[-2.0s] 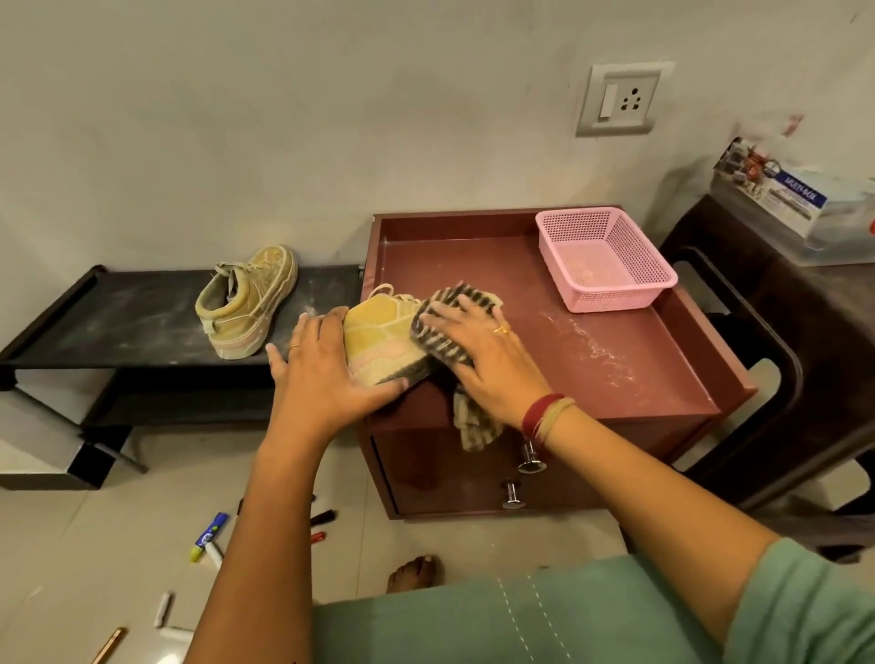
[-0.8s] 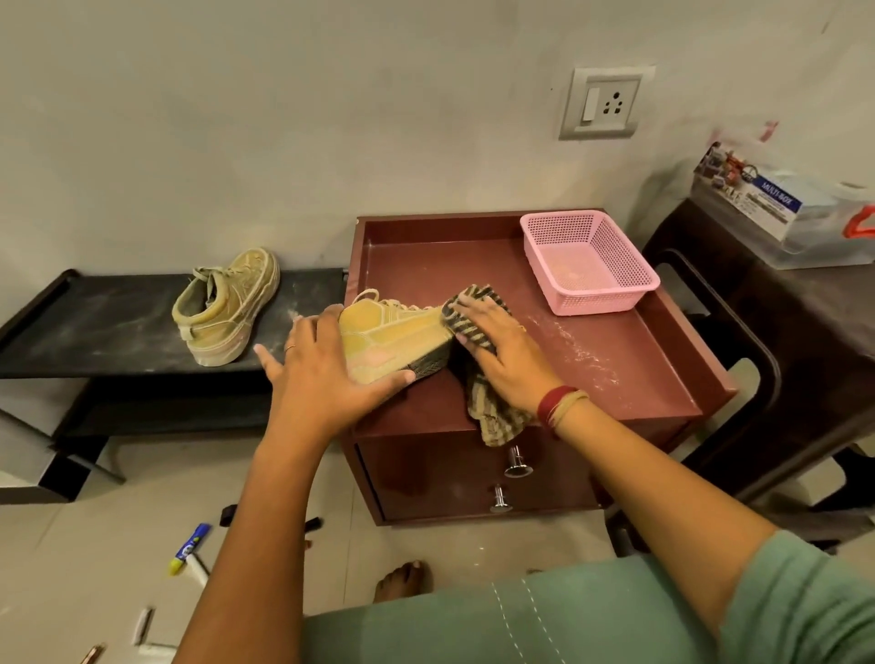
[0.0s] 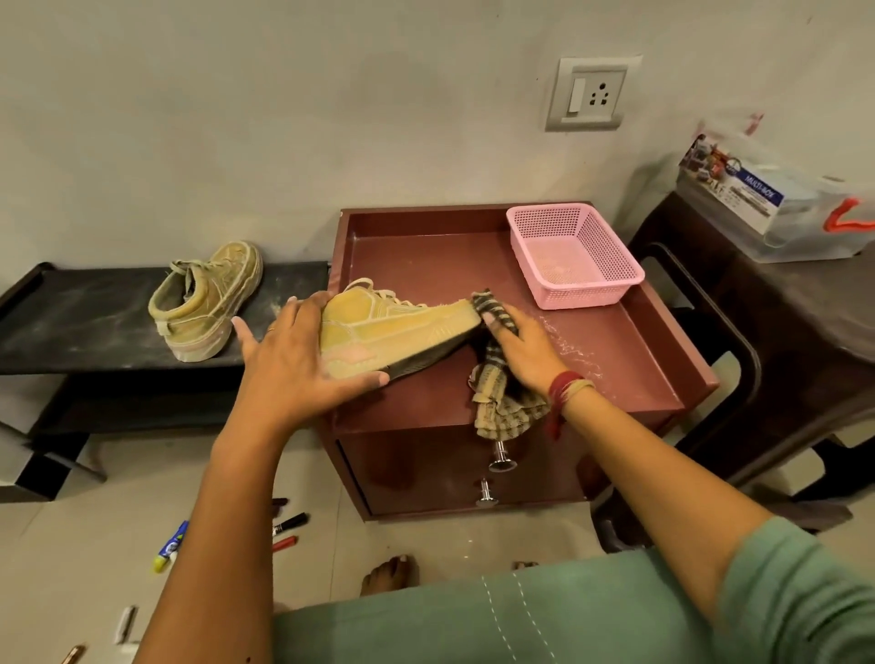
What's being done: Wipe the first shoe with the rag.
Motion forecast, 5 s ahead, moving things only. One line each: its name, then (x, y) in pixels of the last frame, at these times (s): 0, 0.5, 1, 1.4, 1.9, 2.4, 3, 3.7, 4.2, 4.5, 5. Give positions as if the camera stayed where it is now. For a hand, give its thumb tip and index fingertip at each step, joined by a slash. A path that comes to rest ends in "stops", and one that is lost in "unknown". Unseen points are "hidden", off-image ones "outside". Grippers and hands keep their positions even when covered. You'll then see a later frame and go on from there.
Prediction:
yellow sneaker: (388, 335) (387, 339) (389, 339) (385, 337) (393, 339) (391, 342) (365, 312) (372, 323) (381, 332) (378, 341) (405, 337)
striped checked rag: (500, 367) (497, 366) (507, 369) (493, 359) (510, 369) (497, 364) (379, 337) (445, 323) (500, 351) (456, 339) (512, 341)
left hand: (386, 373)/(331, 290) (385, 377)/(340, 292) (383, 375)/(337, 291) (385, 373)/(340, 296) (389, 380)/(345, 300) (369, 394)/(337, 293) (382, 353)/(311, 244) (381, 363)/(322, 260) (361, 373)/(313, 269) (368, 397)/(320, 294) (391, 387)/(340, 295)
right hand: (485, 315)/(479, 303) (481, 328)/(479, 300) (487, 326)/(480, 305) (473, 338)/(466, 307) (489, 319)/(480, 307) (483, 310)/(474, 310) (339, 364)/(316, 314) (430, 302)/(431, 257) (498, 308)/(487, 316) (424, 360)/(408, 319) (510, 298)/(502, 300)

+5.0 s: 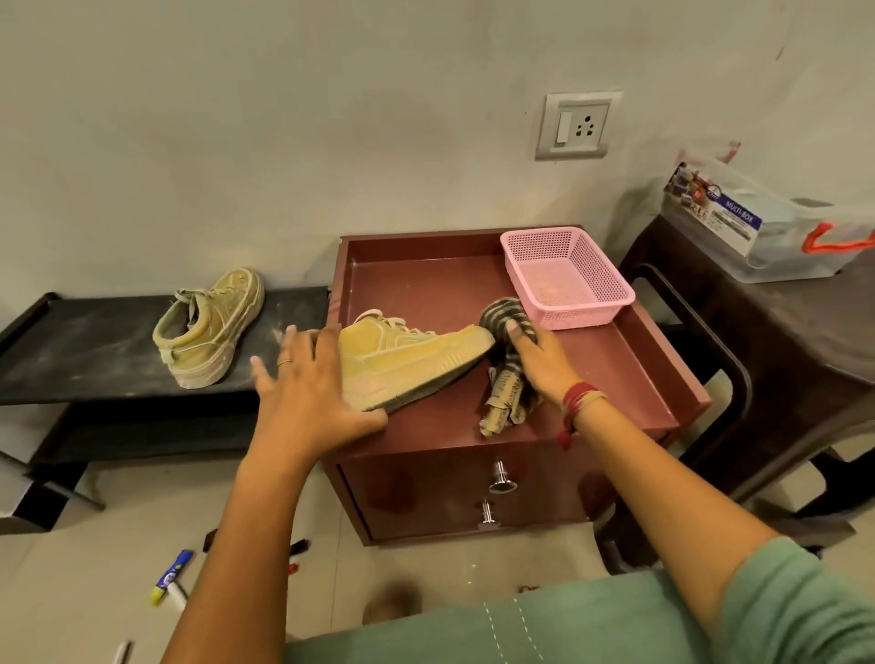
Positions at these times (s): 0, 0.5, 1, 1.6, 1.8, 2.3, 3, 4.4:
yellow sneaker: (403, 361) (394, 356) (390, 363) (377, 356) (350, 359) (336, 357) (319, 357) (347, 356)
striped checked rag: (509, 363) (478, 367) (444, 381) (475, 337) (441, 353) (432, 360) (397, 374) (509, 331)
left hand: (390, 410)/(340, 322) (387, 398)/(341, 313) (384, 403)/(360, 316) (363, 406)/(324, 314) (345, 409)/(303, 315) (337, 406)/(294, 313) (343, 401)/(301, 312) (321, 429)/(297, 304)
right hand: (505, 321)/(498, 323) (462, 368)/(453, 329) (422, 420)/(405, 372) (462, 338)/(450, 306) (429, 370)/(417, 324) (408, 400)/(382, 354) (384, 425)/(343, 377) (522, 289)/(512, 286)

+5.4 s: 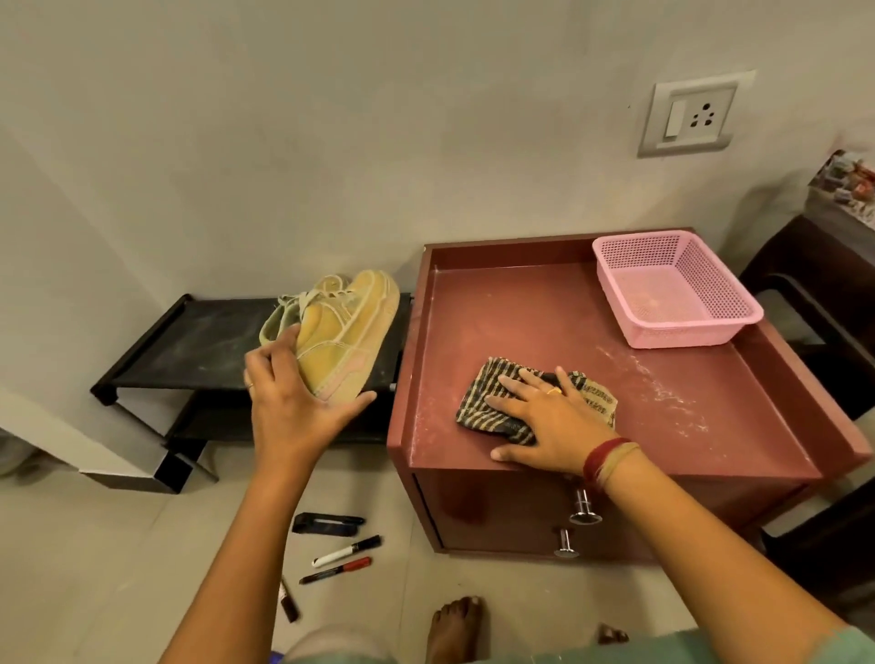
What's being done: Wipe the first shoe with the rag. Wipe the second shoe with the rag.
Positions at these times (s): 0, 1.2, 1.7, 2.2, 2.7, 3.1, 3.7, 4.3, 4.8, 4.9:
yellow sneaker: (344, 335) (375, 326) (365, 330) stops
yellow sneaker: (288, 316) (288, 316) (288, 316) (307, 323) (283, 293) (471, 323) (479, 397) (465, 385) (465, 384) (458, 390)
striped checked rag: (526, 401) (519, 387) (499, 389) (498, 386) (541, 378) (674, 388) (524, 355) (522, 360) (519, 356) (502, 363)
left hand: (371, 400)/(297, 329) (374, 389)/(361, 321) (305, 401)/(285, 326) (302, 402)/(276, 341) (279, 368)/(244, 291) (446, 409)/(407, 291) (508, 442)/(458, 325) (510, 430)/(466, 325) (507, 429)/(456, 329) (497, 430)/(452, 328)
right hand: (489, 451)/(483, 390) (475, 397)/(475, 359) (457, 399)/(452, 358) (464, 391)/(446, 349) (527, 384)/(497, 326) (650, 388)/(628, 328) (546, 368)/(503, 296) (526, 402)/(466, 380) (532, 370)/(485, 338) (493, 401)/(449, 378)

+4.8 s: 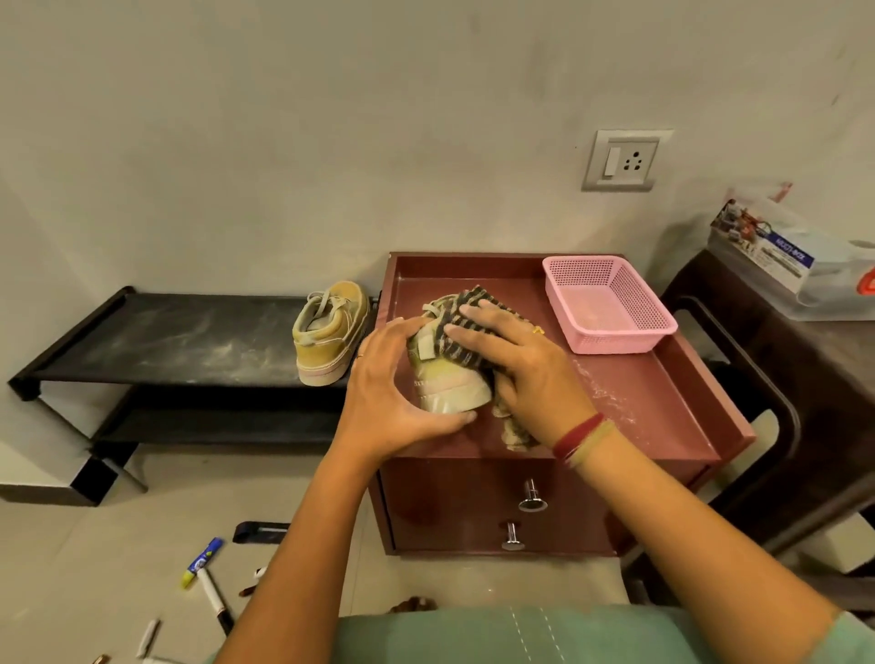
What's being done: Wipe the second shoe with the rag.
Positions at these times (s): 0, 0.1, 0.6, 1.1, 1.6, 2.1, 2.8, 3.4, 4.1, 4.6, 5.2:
yellow sneaker: (447, 359) (442, 363) (446, 361) (441, 362) (436, 360) (424, 356) (422, 357) (389, 368) (391, 368) (396, 368) (404, 369)
striped checked rag: (487, 345) (472, 350) (475, 340) (469, 343) (462, 352) (465, 363) (472, 368) (433, 374) (442, 380) (448, 379) (464, 377)
left hand: (475, 409)/(431, 321) (465, 410)/(427, 320) (474, 407)/(426, 313) (468, 405)/(425, 313) (462, 405)/(421, 313) (455, 400)/(410, 308) (438, 406)/(395, 316) (386, 435)/(355, 336) (394, 429)/(356, 338) (410, 428)/(358, 339) (406, 431)/(378, 341)
right hand: (498, 357)/(457, 329) (464, 383)/(424, 363) (486, 346)/(440, 316) (489, 358)/(440, 325) (490, 378)/(434, 343) (491, 390)/(432, 348) (487, 374)/(439, 327) (444, 387)/(396, 337) (451, 395)/(410, 343) (455, 398)/(417, 344) (465, 382)/(431, 330)

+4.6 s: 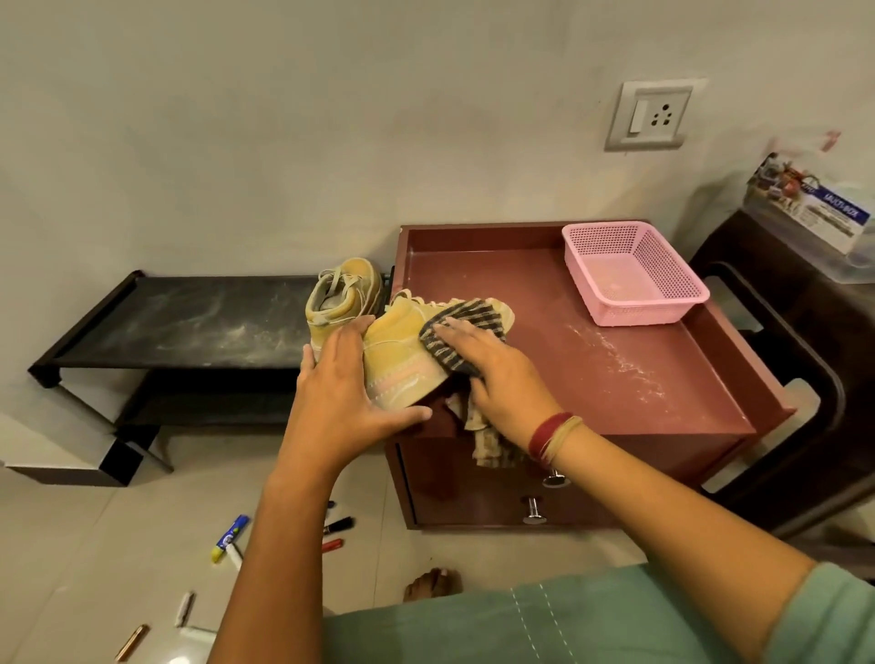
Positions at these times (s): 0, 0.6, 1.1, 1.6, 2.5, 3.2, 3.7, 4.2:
yellow sneaker: (417, 346) (426, 348) (427, 349) (432, 350) (440, 353) (444, 349) stops
striped checked rag: (470, 356) (487, 354) (454, 346) (479, 348) (507, 366) (524, 361) stops
left hand: (433, 409)/(375, 318) (429, 412)/(397, 319) (428, 414)/(405, 314) (417, 416)/(412, 310) (423, 412)/(417, 312) (437, 405)/(412, 308) (439, 404)/(411, 307) (442, 400)/(402, 306)
right hand: (478, 376)/(437, 321) (488, 359)/(451, 305) (469, 367)/(423, 316) (489, 356)/(439, 312) (517, 354)/(474, 312) (521, 371)/(475, 325) (521, 365)/(483, 314) (527, 369)/(495, 315)

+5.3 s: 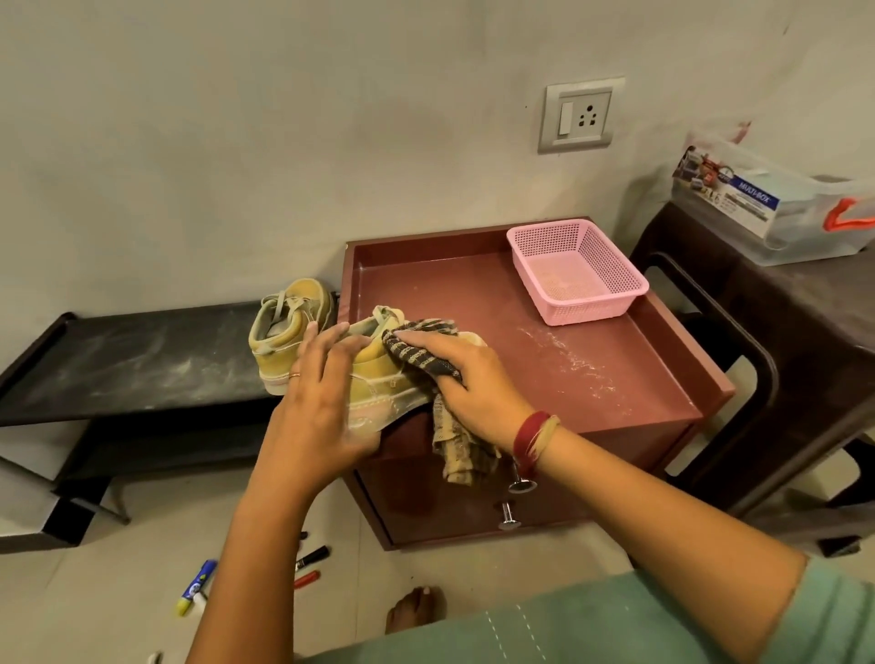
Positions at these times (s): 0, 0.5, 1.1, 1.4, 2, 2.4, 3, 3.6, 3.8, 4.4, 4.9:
striped checked rag: (444, 383) (448, 380) (441, 389) (445, 367) (446, 379) (457, 382) (498, 393) (496, 392) (509, 394) (486, 376) (475, 369)
left hand: (382, 428)/(368, 339) (383, 431)/(378, 350) (342, 421)/(360, 323) (342, 418)/(372, 334) (354, 432)/(379, 344) (359, 432)/(379, 343) (361, 435)/(376, 345) (375, 425)/(366, 322) (375, 425)/(364, 321) (379, 416)/(362, 313) (384, 411)/(357, 313)
right hand: (444, 378)/(401, 336) (451, 364)/(417, 316) (439, 376)/(400, 329) (449, 344)/(421, 294) (448, 368)/(401, 329) (460, 364)/(418, 328) (493, 361)/(455, 340) (499, 382)/(453, 343) (511, 377)/(469, 338) (498, 394)/(447, 351) (487, 383)/(452, 335)

